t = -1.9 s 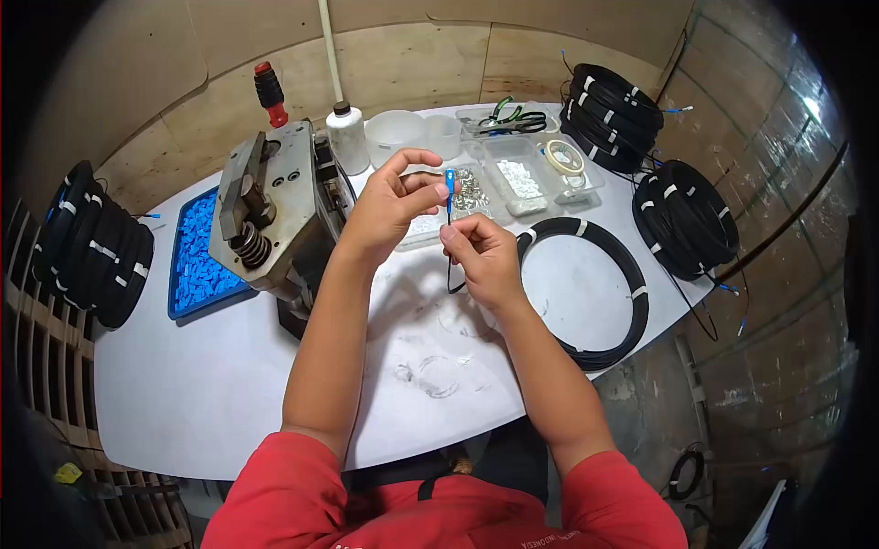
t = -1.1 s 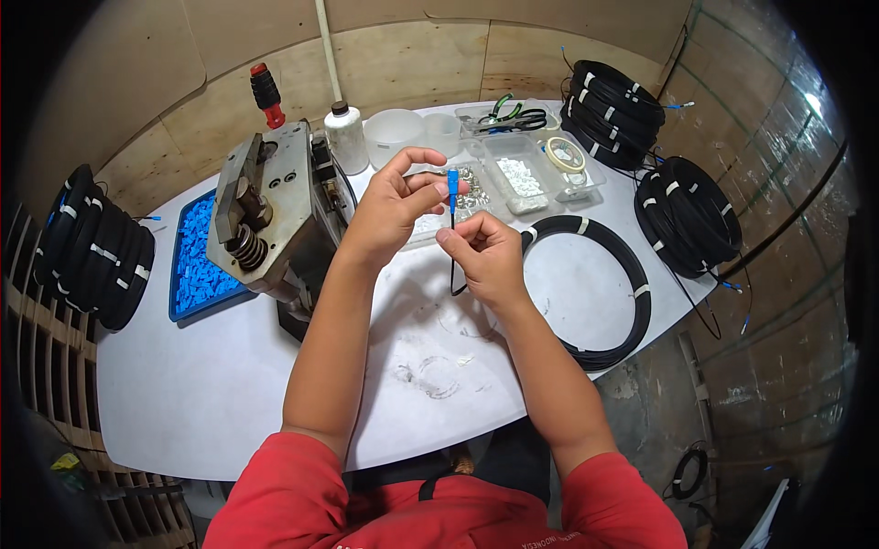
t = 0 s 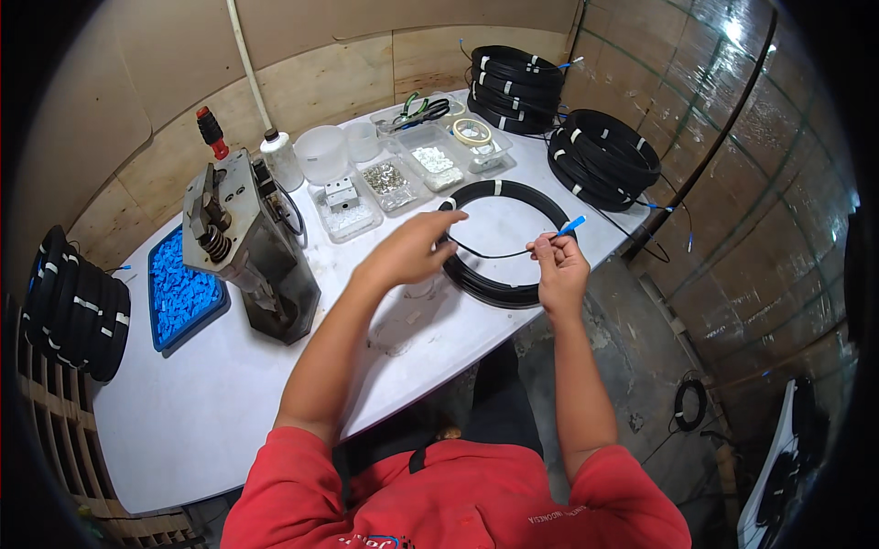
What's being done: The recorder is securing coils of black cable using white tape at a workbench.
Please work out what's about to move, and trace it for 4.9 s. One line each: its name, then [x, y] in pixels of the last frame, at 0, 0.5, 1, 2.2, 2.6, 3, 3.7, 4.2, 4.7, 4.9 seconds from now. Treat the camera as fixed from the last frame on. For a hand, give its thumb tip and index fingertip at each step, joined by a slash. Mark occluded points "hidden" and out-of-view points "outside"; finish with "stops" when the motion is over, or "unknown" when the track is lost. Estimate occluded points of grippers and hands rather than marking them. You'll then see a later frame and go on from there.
black cable coil with blue connector: [505, 243] [506, 244] [506, 243] [477, 199] [469, 201] [467, 199] [466, 194] [463, 190] [465, 194] [472, 194]
left hand: [455, 248]/[461, 221] [489, 302]/[478, 278] [493, 302]/[477, 280] [466, 163]/[457, 143] [472, 155]/[458, 141] [462, 153]/[451, 140] [460, 148]/[455, 137] [458, 148]/[453, 136] [461, 146]/[454, 136] [469, 148]/[461, 139]
right hand: [539, 238]/[538, 240] [540, 264]/[553, 267] [513, 311]/[525, 287] [517, 170]/[506, 145] [506, 160]/[510, 146] [499, 171]/[507, 144] [496, 172]/[496, 116] [504, 165]/[521, 120] [514, 172]/[536, 131] [494, 161]/[498, 127]

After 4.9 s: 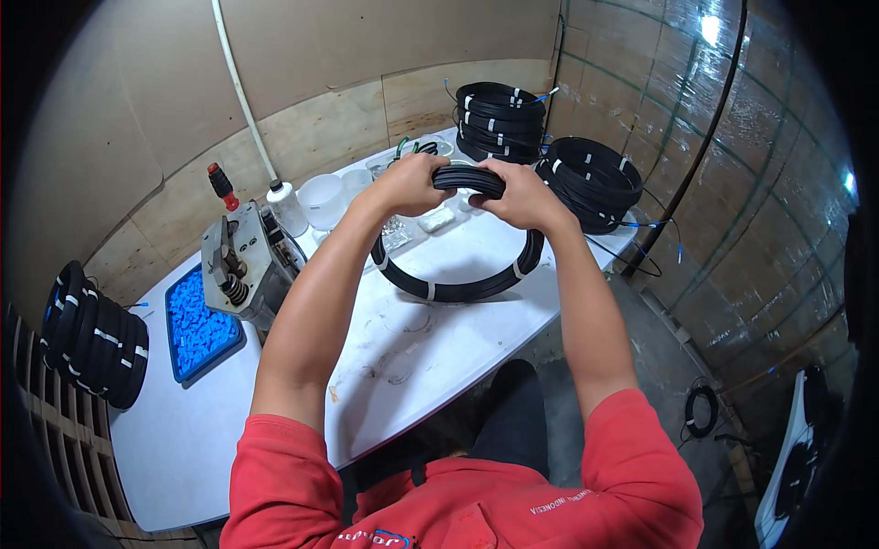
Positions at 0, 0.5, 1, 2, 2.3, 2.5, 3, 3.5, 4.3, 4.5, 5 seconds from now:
black cable coil with blue connector: [457, 235] [457, 232] [455, 231] [452, 233] [452, 232] [454, 232] [446, 232] [433, 230] [438, 233] stops
left hand: [451, 194]/[445, 185] [425, 207]/[412, 190] [437, 187]/[428, 173] [437, 193]/[426, 187] [428, 196]/[415, 189] [418, 201]/[404, 195] [440, 186]/[428, 175] [421, 190]/[411, 178] [419, 188]/[420, 169] [413, 190]/[417, 171] [417, 190]/[416, 178]
right hand: [475, 204]/[477, 172] [485, 195]/[483, 175] [475, 194]/[464, 154] [474, 203]/[467, 170] [479, 194]/[476, 174] [483, 193]/[480, 175] [473, 203]/[475, 175] [495, 203]/[498, 171] [461, 192]/[456, 172] [466, 190]/[443, 158] [457, 196]/[449, 176]

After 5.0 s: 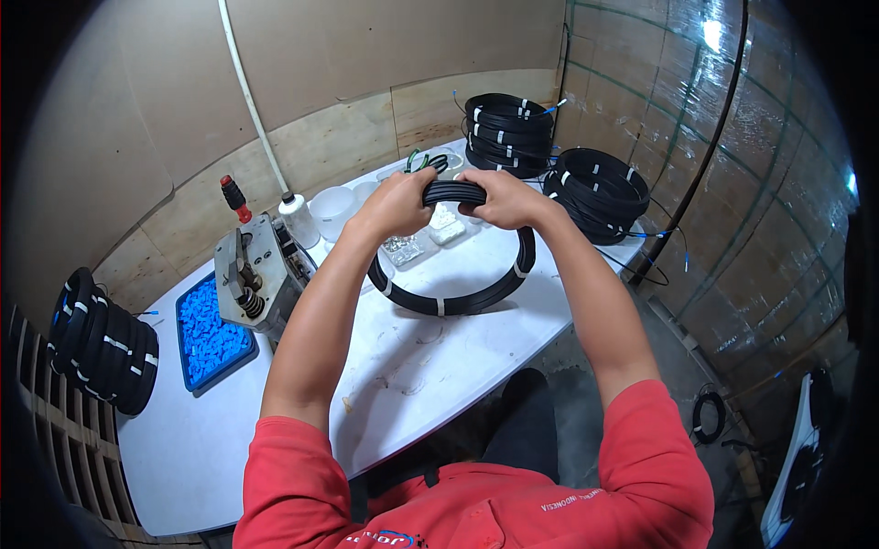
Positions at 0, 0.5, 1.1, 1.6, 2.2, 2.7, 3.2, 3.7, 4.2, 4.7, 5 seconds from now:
left hand: [428, 204]/[427, 192] [430, 205]/[422, 194] [433, 199]/[434, 178] [438, 204]/[435, 183] [438, 209]/[430, 190] [431, 204]/[431, 188] [429, 211]/[423, 195] [430, 205]/[423, 195] [437, 207]/[425, 197] [424, 213]/[417, 201] [425, 246]/[420, 233]
right hand: [467, 210]/[460, 191] [462, 207]/[451, 183] [464, 208]/[446, 175] [462, 214]/[441, 174] [478, 215]/[457, 189] [468, 210]/[436, 174] [464, 209]/[443, 182] [462, 210]/[453, 189] [468, 211]/[460, 195] [467, 202]/[459, 182] [489, 201]/[487, 197]

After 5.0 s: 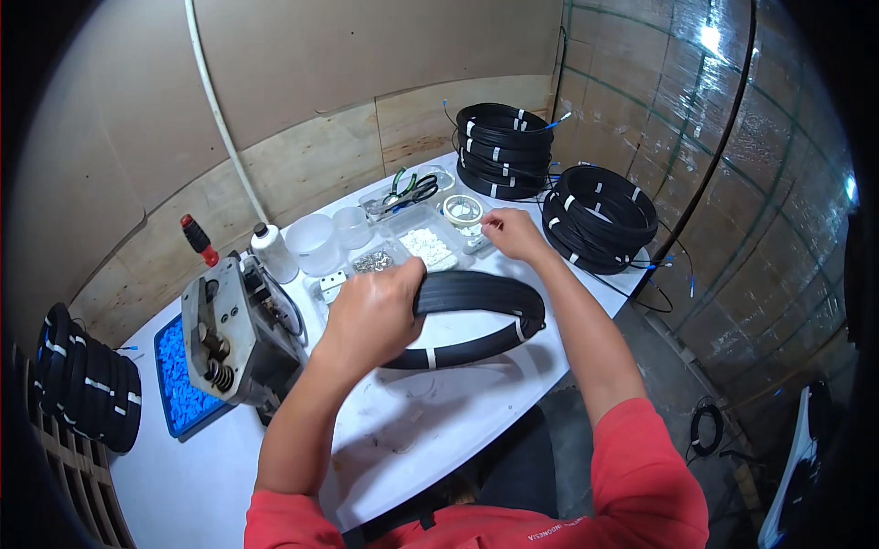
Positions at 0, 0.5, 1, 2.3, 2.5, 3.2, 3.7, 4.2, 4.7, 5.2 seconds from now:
roll of white tape: [463, 209] [459, 204] [454, 182] [467, 199] [460, 199] [450, 215] [446, 234] [447, 253] [530, 206] [492, 255]
left hand: [413, 301]/[407, 288] [429, 328]/[418, 312] [479, 289]/[442, 224] [478, 273]/[440, 215] [477, 275]/[441, 219] [444, 237]/[422, 221] [434, 233]/[414, 224] [419, 233]/[407, 228] [447, 248]/[414, 238] [431, 257]/[424, 216]
right hand: [484, 229]/[482, 224] [472, 225]/[470, 217] [463, 207]/[465, 181] [462, 225]/[456, 187] [460, 224]/[455, 186] [458, 224]/[453, 191] [452, 241]/[441, 208] [470, 244]/[462, 218] [535, 181]/[532, 174] [479, 178]/[495, 183]

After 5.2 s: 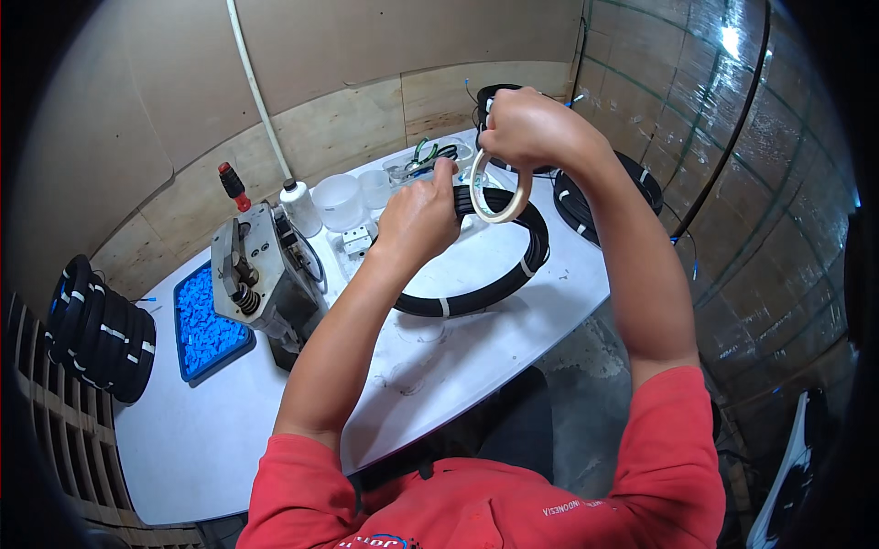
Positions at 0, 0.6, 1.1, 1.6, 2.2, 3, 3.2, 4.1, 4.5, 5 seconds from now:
roll of white tape: [500, 185] [491, 171] [491, 188] [496, 262] [481, 261] [466, 260] [472, 249] [462, 244] [458, 183] [461, 167]
left hand: [449, 209]/[444, 172] [448, 205]/[448, 182] [451, 206]/[453, 188] [455, 207]/[461, 186] [451, 213]/[448, 190] [485, 224]/[451, 198] [478, 226]/[446, 199] [456, 226]/[457, 202] [449, 220]/[444, 202] [444, 220]/[438, 209]
right hand: [493, 137]/[507, 144] [477, 139]/[485, 145] [483, 149]/[494, 154] [492, 206]/[501, 219] [463, 246]/[468, 224] [504, 223]/[472, 176] [501, 221]/[467, 188] [455, 193]/[445, 207] [451, 170]/[439, 171] [454, 144]/[442, 144]

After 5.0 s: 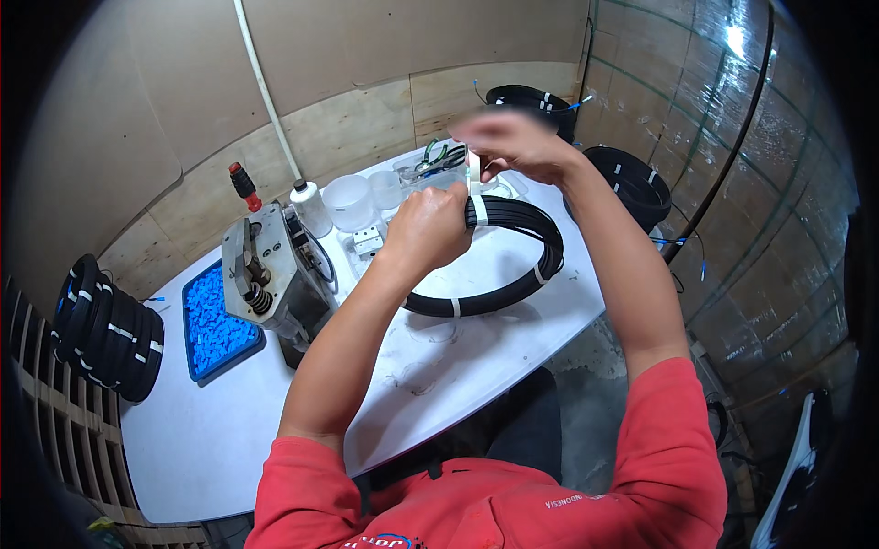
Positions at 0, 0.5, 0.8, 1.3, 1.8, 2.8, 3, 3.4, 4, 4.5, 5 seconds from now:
roll of white tape: [474, 167] [474, 182] [487, 249] [485, 263] [505, 270] [496, 269] [497, 267] [500, 264] [492, 239] [477, 254] [542, 218]
left hand: [457, 220]/[451, 209] [452, 215]/[447, 203] [457, 219]/[449, 202] [460, 216]/[453, 202] [460, 219]/[455, 201] [472, 220]/[459, 203] [468, 217]/[460, 200] [481, 215]/[448, 199] [491, 227]/[454, 201] [480, 238]/[445, 208] [478, 228]/[438, 203]
right hand: [468, 144]/[455, 145] [494, 230]/[486, 203] [494, 323]/[507, 315] [482, 242]/[488, 231] [497, 233]/[482, 229] [486, 219]/[483, 241] [480, 234]/[484, 244] [492, 250]/[497, 233] [481, 250]/[529, 187] [499, 224]/[513, 183] [540, 232]/[548, 182]

